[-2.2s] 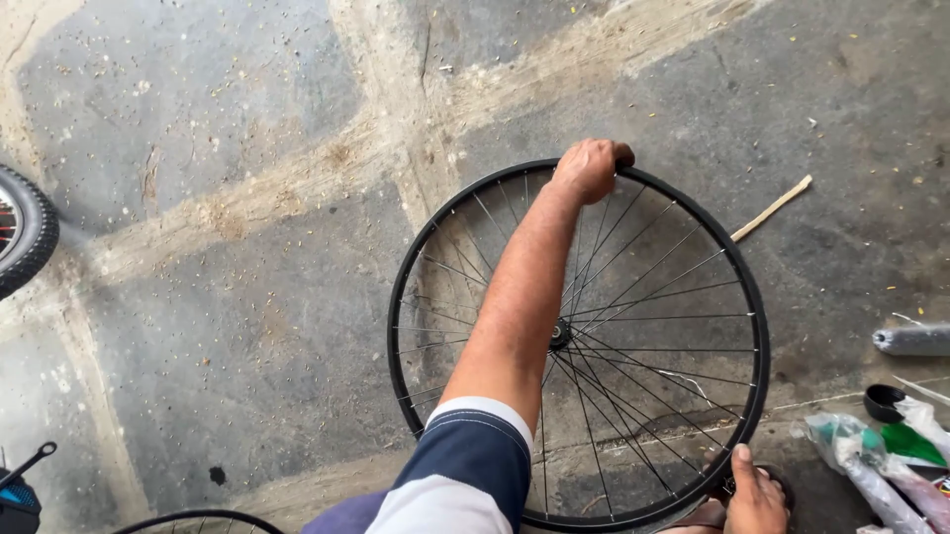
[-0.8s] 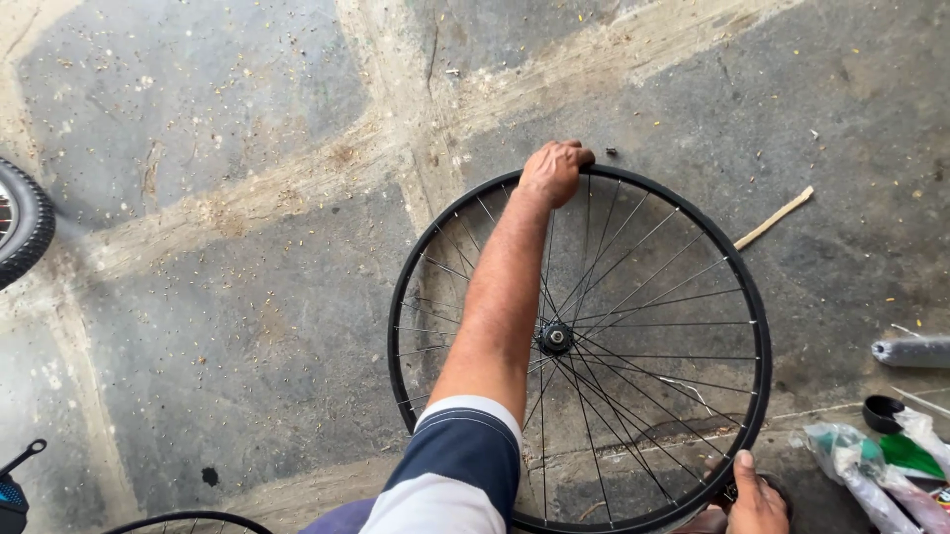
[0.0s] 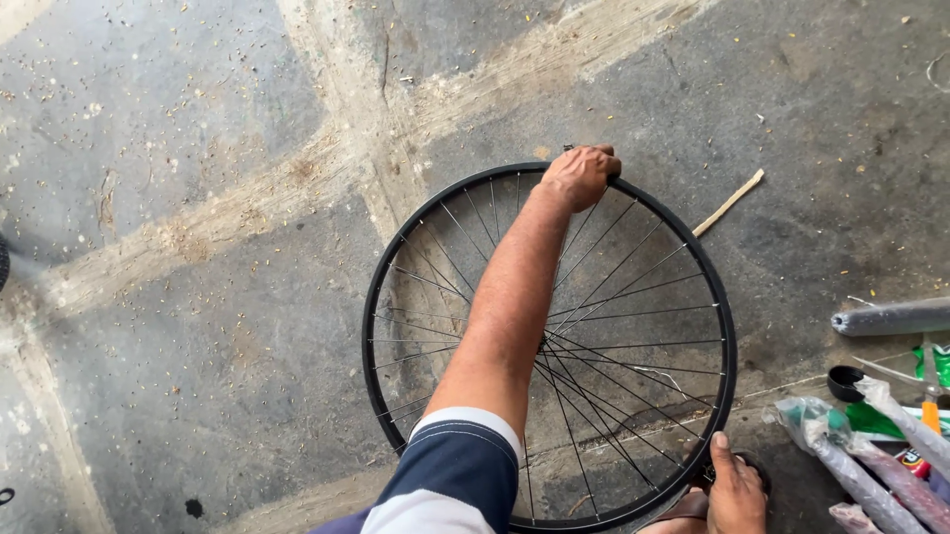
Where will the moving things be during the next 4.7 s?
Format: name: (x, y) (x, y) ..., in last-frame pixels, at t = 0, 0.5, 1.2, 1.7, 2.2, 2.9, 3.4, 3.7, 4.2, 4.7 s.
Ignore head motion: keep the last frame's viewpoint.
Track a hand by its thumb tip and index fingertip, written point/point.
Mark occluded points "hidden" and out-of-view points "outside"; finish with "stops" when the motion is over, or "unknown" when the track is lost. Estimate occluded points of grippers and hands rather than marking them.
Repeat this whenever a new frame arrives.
black spoked bicycle wheel without tire: (543, 343) (538, 344) (534, 343) (519, 331) (533, 331) (536, 327) (538, 334) (534, 343) stops
small metal spoke tool: hidden hidden hidden hidden hidden (709, 479) (714, 492) (711, 495) (696, 498) (705, 491)
left hand: (600, 169)/(612, 181) (693, 237)/(692, 251) (720, 259)/(709, 274) (716, 262)/(738, 253) (670, 476)/(669, 449) (686, 470)/(684, 449) (682, 473)/(676, 451) (686, 484)/(683, 466) (675, 485)/(671, 471) (683, 481)/(671, 473)
right hand: (724, 434)/(698, 444) (719, 441)/(695, 456) (723, 440)/(690, 454) (727, 446)/(715, 454) (746, 452)/(718, 437) (730, 426)/(703, 425) (733, 452)/(710, 453) (734, 458)/(709, 458) (721, 463)/(698, 461) (731, 458)/(704, 456)

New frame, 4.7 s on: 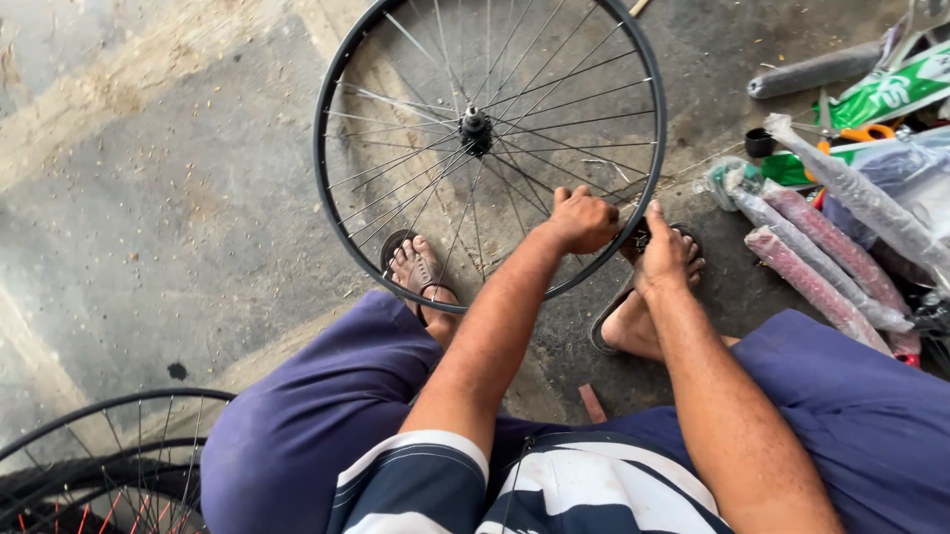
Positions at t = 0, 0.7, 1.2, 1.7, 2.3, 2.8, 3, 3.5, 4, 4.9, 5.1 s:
black spoked bicycle wheel without tire: (475, 132) (476, 129) (483, 122) (501, 112) (502, 110) (505, 113) (505, 112) (504, 112) (495, 112) stops
small metal spoke tool: (638, 240) (637, 242) (647, 242) (686, 241) (667, 251) (655, 257) (654, 257) (655, 251) (633, 251) (624, 244) (626, 243)
left hand: (618, 227)/(610, 231) (576, 195)/(556, 172) (573, 248)/(557, 236) (618, 227)/(604, 215) (624, 227)/(600, 211) (620, 233)/(603, 218) (619, 233)/(603, 218) (618, 231)/(601, 217) (616, 237)/(591, 209) (608, 229)/(573, 207) (611, 227)/(575, 206)
right hand: (658, 204)/(637, 213) (640, 227)/(639, 214) (654, 224)/(652, 214) (699, 228)/(681, 220) (652, 258)/(653, 252) (634, 253)/(640, 241) (634, 255)/(641, 244) (634, 253)/(644, 241) (615, 249)/(612, 236) (606, 243)/(603, 228) (608, 243)/(606, 228)

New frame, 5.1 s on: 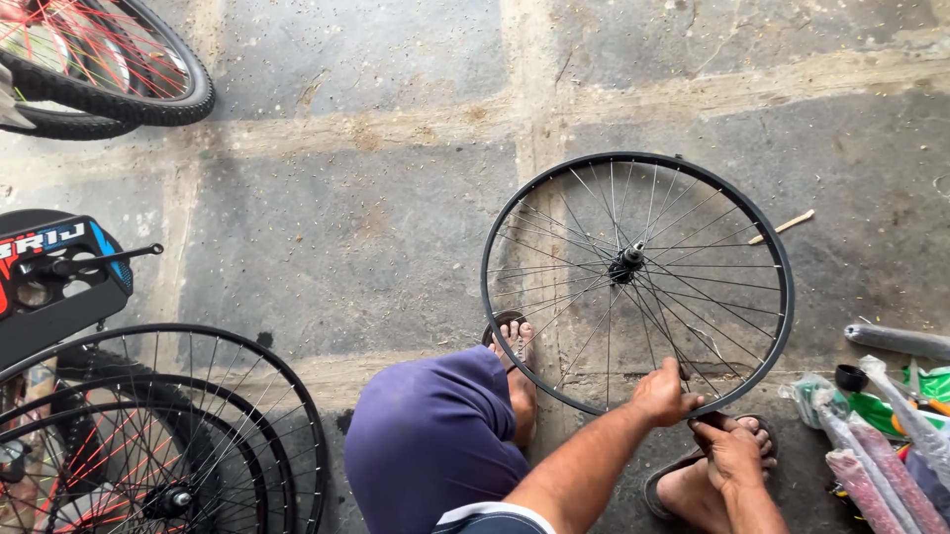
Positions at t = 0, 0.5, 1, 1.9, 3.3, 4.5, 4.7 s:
small metal spoke tool: (708, 423) (707, 422) (710, 429) (710, 424) (728, 412) (732, 435) (730, 435)
left hand: (702, 400)/(672, 369) (701, 402)/(683, 375) (706, 408)/(685, 382) (611, 298)/(609, 283) (646, 366)/(633, 361) (713, 397)/(694, 389) (711, 397)/(694, 390)
right hand: (691, 416)/(691, 402) (690, 416)/(690, 403) (693, 428)/(694, 414) (707, 409)/(705, 401) (729, 396)/(730, 388) (712, 425)/(720, 418) (710, 424)/(721, 419)

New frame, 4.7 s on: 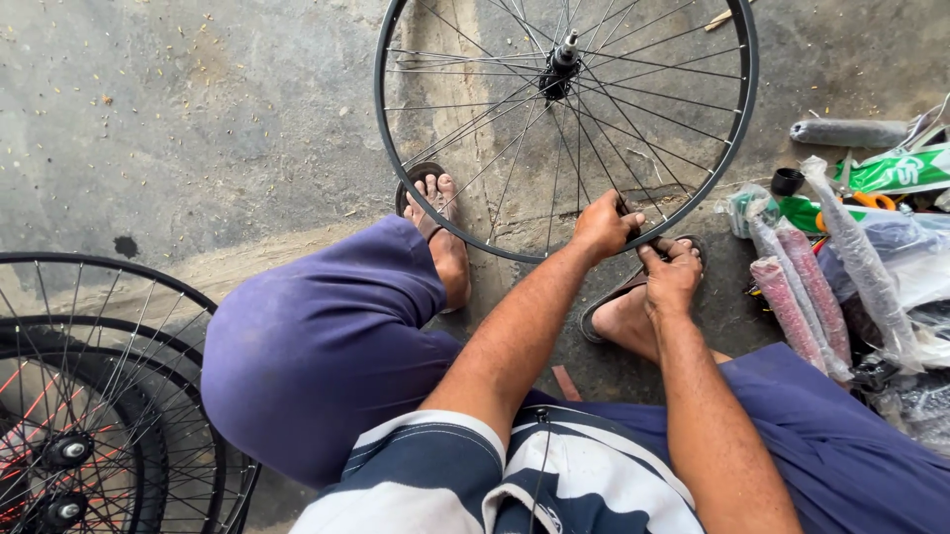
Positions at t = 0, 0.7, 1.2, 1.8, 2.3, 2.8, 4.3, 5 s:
small metal spoke tool: (658, 252) (653, 248) (650, 231) (651, 230) (649, 229) (648, 230) (637, 244) (649, 259)
left hand: (642, 218)/(625, 213) (639, 217)/(623, 214) (625, 230)/(634, 213) (636, 220)/(650, 206) (640, 219)/(647, 207) (638, 222)/(650, 205) (627, 198)/(627, 188) (598, 221)/(583, 208)
right hand: (639, 245)/(650, 238) (635, 237)/(648, 232) (634, 232)/(633, 239) (632, 224)/(636, 213) (629, 224)/(632, 213) (631, 230)/(634, 214) (622, 248)/(624, 232) (655, 246)/(653, 238)

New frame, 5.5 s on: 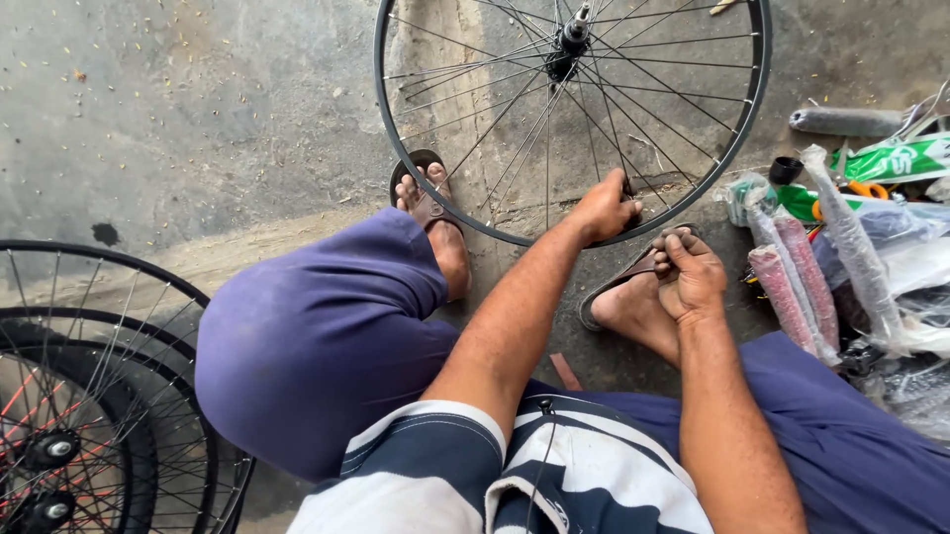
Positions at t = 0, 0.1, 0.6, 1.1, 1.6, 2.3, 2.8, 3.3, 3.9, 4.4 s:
small metal spoke tool: hidden hidden hidden hidden (661, 243) (665, 236) (660, 226) (651, 224) (651, 223) (646, 229)
left hand: (641, 204)/(625, 190) (645, 202)/(630, 188) (651, 203)/(635, 192) (652, 202)/(637, 192) (651, 201)/(637, 190) (652, 201)/(636, 192) (660, 199)/(635, 172) (651, 198)/(620, 173) (659, 199)/(634, 170) (655, 171)/(652, 162)
right hand: (672, 238)/(673, 235) (670, 237)/(675, 236) (665, 233)/(671, 233) (663, 233)/(668, 226) (661, 230)/(668, 224) (650, 228)/(657, 223) (649, 217)/(648, 214) (643, 211)/(642, 206) (640, 213)/(641, 205) (643, 222)/(641, 213)

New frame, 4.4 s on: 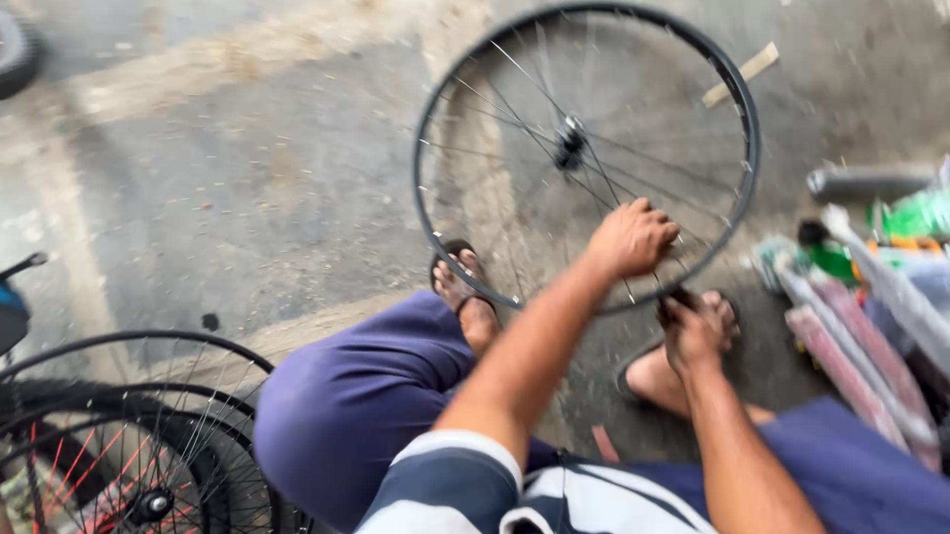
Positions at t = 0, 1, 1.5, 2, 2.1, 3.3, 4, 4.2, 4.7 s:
black spoked bicycle wheel without tire: (570, 145) (569, 160) (566, 157) (565, 158) (565, 158) (566, 179) (566, 193) (567, 194) (561, 199)
small metal spoke tool: (675, 301) (704, 296) hidden hidden hidden hidden hidden hidden hidden
left hand: (671, 247)/(667, 239) (687, 289)/(698, 269) (687, 286)/(700, 268) (681, 277)/(682, 273) (673, 281)/(673, 277) (467, 63)/(456, 53) (454, 94)/(456, 74) (465, 77)/(468, 56) (482, 59)/(497, 45)
right hand: (671, 294)/(669, 286) (691, 284)/(700, 276) (683, 264)/(687, 263) (697, 259)/(685, 268) (703, 263)/(686, 273) (698, 265)/(697, 292) (692, 271)/(691, 300) (686, 272)/(693, 301) (683, 280)/(692, 306)

